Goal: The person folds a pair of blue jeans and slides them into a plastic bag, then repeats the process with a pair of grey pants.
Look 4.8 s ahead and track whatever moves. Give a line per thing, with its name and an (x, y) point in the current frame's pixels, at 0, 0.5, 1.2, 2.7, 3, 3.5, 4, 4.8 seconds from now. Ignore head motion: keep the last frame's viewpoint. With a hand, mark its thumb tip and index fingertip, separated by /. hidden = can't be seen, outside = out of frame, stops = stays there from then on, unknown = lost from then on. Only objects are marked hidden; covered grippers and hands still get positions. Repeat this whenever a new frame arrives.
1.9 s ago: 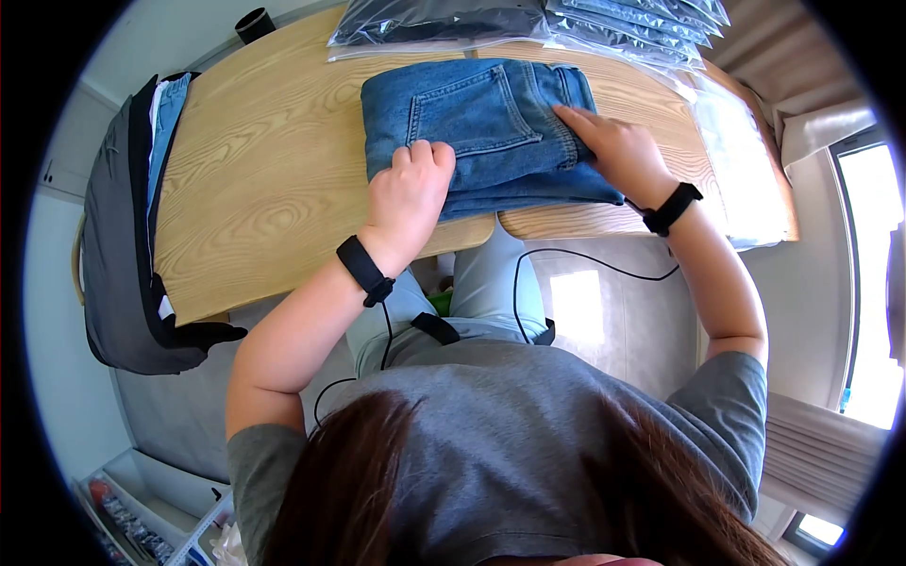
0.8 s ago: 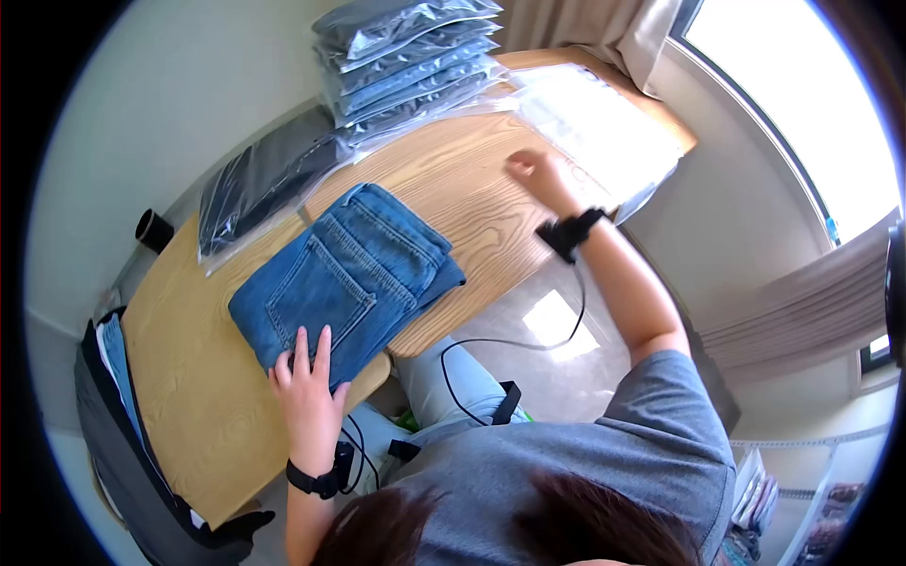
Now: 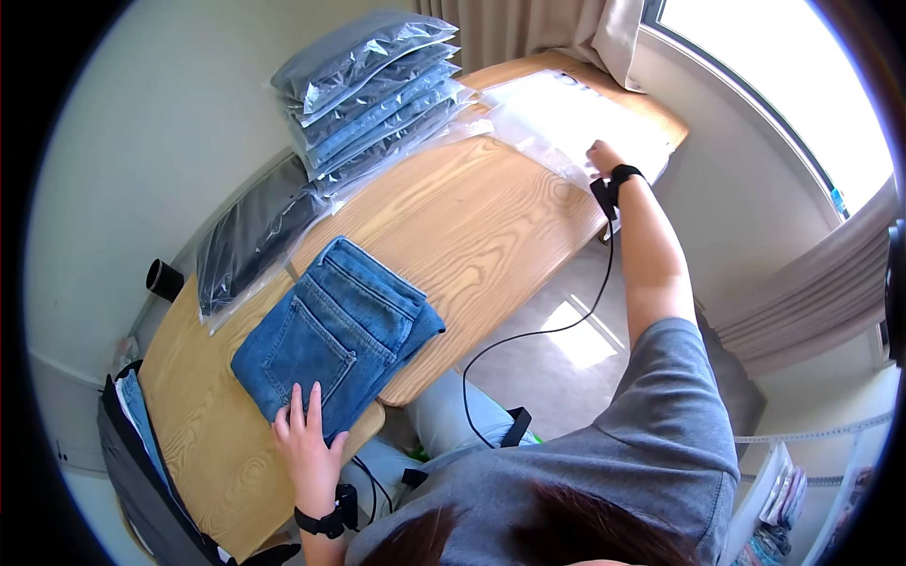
blue jeans: (333, 337) (333, 337) (333, 337) (328, 343) (374, 301) (391, 290) (388, 295) (392, 316)
clear plastic zip bag: (573, 127) (566, 108) (305, 407) (246, 450) (246, 429) (238, 411) (239, 405) (178, 442)
left hand: (337, 438)/(313, 384) (338, 438)/(311, 386) (213, 475)/(208, 434) (197, 486)/(178, 469) (208, 473)/(188, 451) (181, 501)/(186, 490) (194, 462)/(174, 443) (326, 359)/(322, 351)
right hand: (586, 150)/(586, 152) (609, 70)/(599, 67) (243, 450)/(239, 446) (379, 286)/(385, 293) (446, 247)/(444, 256) (470, 248)/(468, 254) (466, 252)/(464, 260) (499, 281)/(492, 266)

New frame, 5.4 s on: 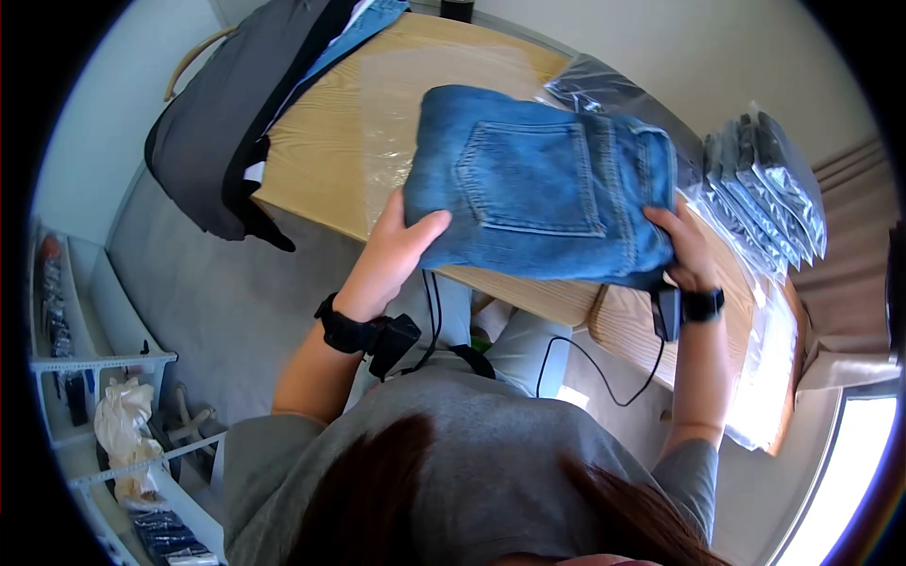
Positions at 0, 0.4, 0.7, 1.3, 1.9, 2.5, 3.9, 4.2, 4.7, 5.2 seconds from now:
blue jeans: (538, 187) (478, 184) (462, 197) (451, 194) (501, 170) (518, 170) (521, 191) (644, 218) (642, 275) (500, 288)
clear plastic zip bag: (403, 99) (403, 99) (403, 99) (403, 99) (403, 99) (403, 99) (395, 181) (427, 174) (441, 169) (442, 124)
left hand: (448, 211)/(438, 180) (398, 212)/(390, 202) (371, 226)/(363, 215) (369, 216)/(372, 199) (496, 255)/(520, 175) (522, 261)/(547, 189) (362, 271)/(364, 246) (364, 265)/(368, 245) (379, 240)/(410, 227) (387, 200)/(443, 135)
right hand: (648, 209)/(639, 189) (565, 184)/(562, 181) (555, 192)/(557, 189) (467, 230)/(461, 200) (526, 231)/(525, 201) (574, 196)/(568, 171) (570, 204)/(556, 206) (681, 272)/(664, 259) (673, 327)/(662, 309) (550, 325)/(557, 305)

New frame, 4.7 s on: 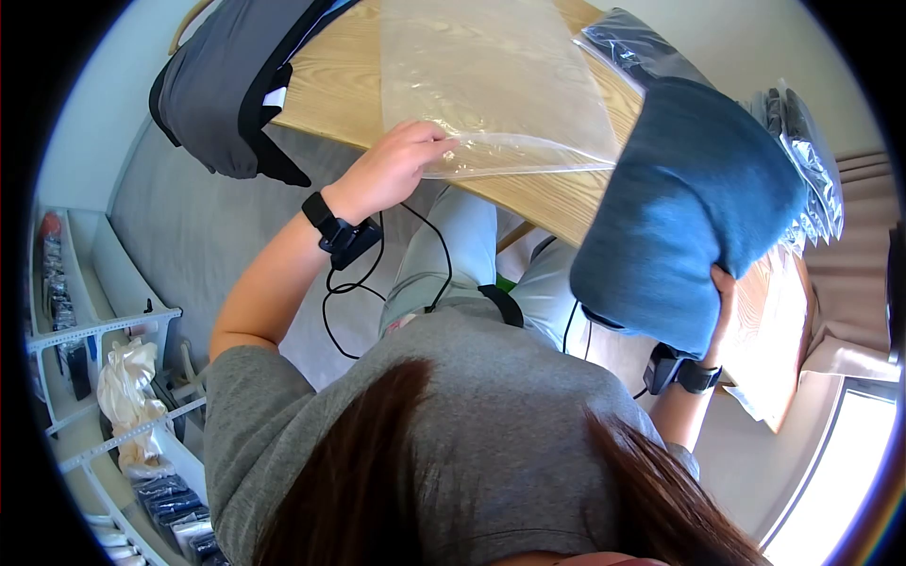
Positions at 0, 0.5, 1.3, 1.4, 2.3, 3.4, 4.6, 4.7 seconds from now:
blue jeans: (685, 212) (551, 205) (550, 188) (557, 179) (507, 54) (496, 73) (463, 83) (465, 82)
clear plastic zip bag: (488, 88) (494, 44) (492, 34) (496, 38) (498, 2) (492, 64) (467, 97) (469, 95)
left hand: (419, 155)/(455, 142) (436, 108)/(504, 47) (475, 98)/(548, 42) (493, 104)/(572, 59) (559, 176)/(617, 173) (406, 160)/(433, 137) (370, 158)/(373, 197) (380, 162)/(374, 198)
right hand: (717, 264)/(701, 250) (606, 246)/(611, 227) (602, 181)/(600, 172) (598, 159)/(599, 156) (570, 66)/(569, 63) (538, 52)/(548, 58) (613, 112)/(605, 126) (605, 115)/(595, 132)

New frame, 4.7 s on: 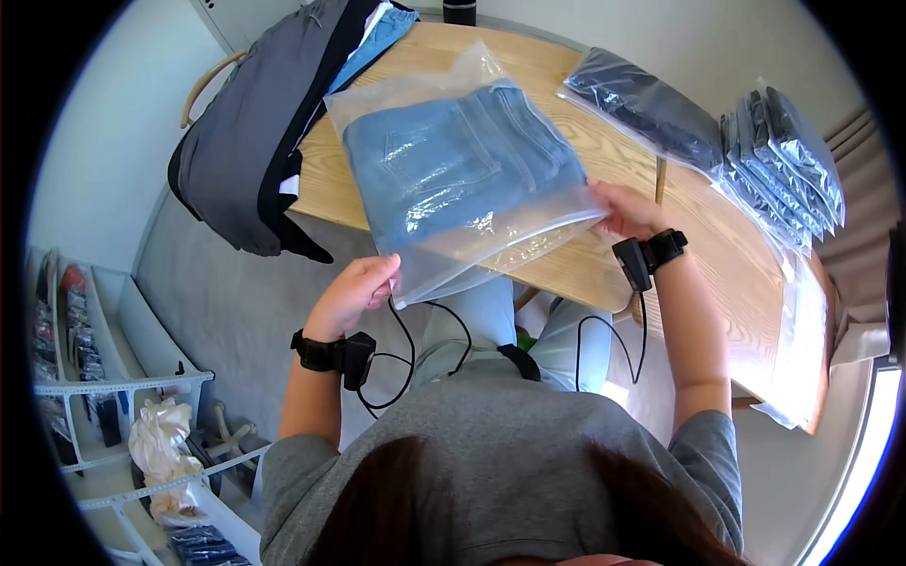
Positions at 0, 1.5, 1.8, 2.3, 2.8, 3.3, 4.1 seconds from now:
blue jeans: (460, 160) (573, 55) (535, 192) (571, 81) (538, 167) (550, 164) (565, 198)
clear plastic zip bag: (464, 175) outside (560, 108) (577, 118) (527, 228) (532, 225) (538, 206)

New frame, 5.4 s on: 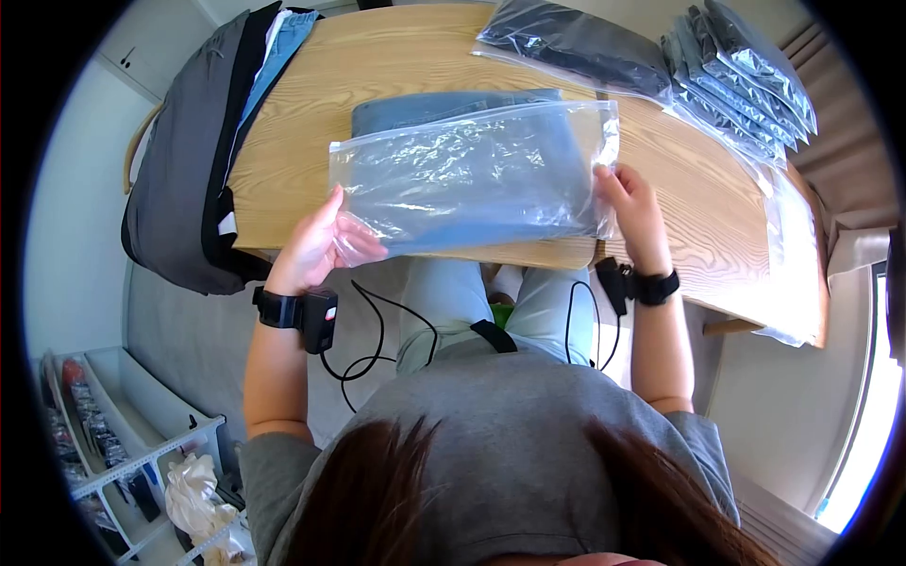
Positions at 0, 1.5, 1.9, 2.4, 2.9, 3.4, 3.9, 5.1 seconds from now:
left hand: (333, 181)/(369, 231) (347, 229)/(355, 255) (375, 220)/(361, 184) (446, 245)/(456, 173) (447, 239)/(455, 176) (442, 236)/(452, 174) (429, 239)/(444, 179) (390, 253)/(387, 204)
right hand: (608, 163)/(597, 174) (627, 215)/(639, 201) (485, 213)/(488, 173) (506, 213)/(501, 165) (505, 212)/(500, 170) (490, 212)/(486, 172) (494, 209)/(495, 168) (585, 237)/(579, 183)

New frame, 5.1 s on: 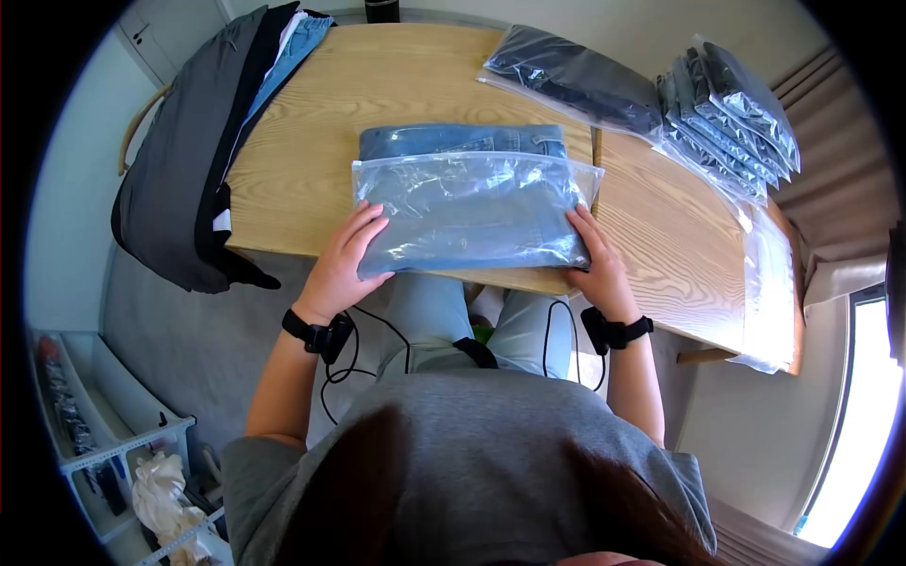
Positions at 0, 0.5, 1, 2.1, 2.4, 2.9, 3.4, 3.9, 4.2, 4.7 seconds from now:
blue jeans: (470, 195) (474, 198) (445, 113) (461, 212) (461, 212) (461, 212) (465, 209) (474, 206) (480, 206) (488, 197)
clear plastic zip bag: (474, 198) (475, 194) (446, 110) (461, 212) (461, 212) (461, 212) (465, 209) (474, 206) (480, 206) (489, 201)
left hand: (386, 267)/(389, 218) (329, 210)/(333, 145) (353, 162)/(337, 123) (419, 244)/(443, 197) (419, 239)/(446, 202) (420, 233)/(446, 186) (372, 209)/(355, 185) (378, 215)/(375, 205) (375, 207)/(394, 208) (366, 220)/(390, 215)
right hand: (572, 265)/(570, 214) (606, 214)/(627, 168) (540, 139)/(557, 107) (528, 251)/(496, 212) (526, 249)/(493, 214) (530, 244)/(500, 200) (568, 259)/(584, 227) (498, 269)/(467, 284) (532, 240)/(497, 221) (562, 208)/(532, 182)

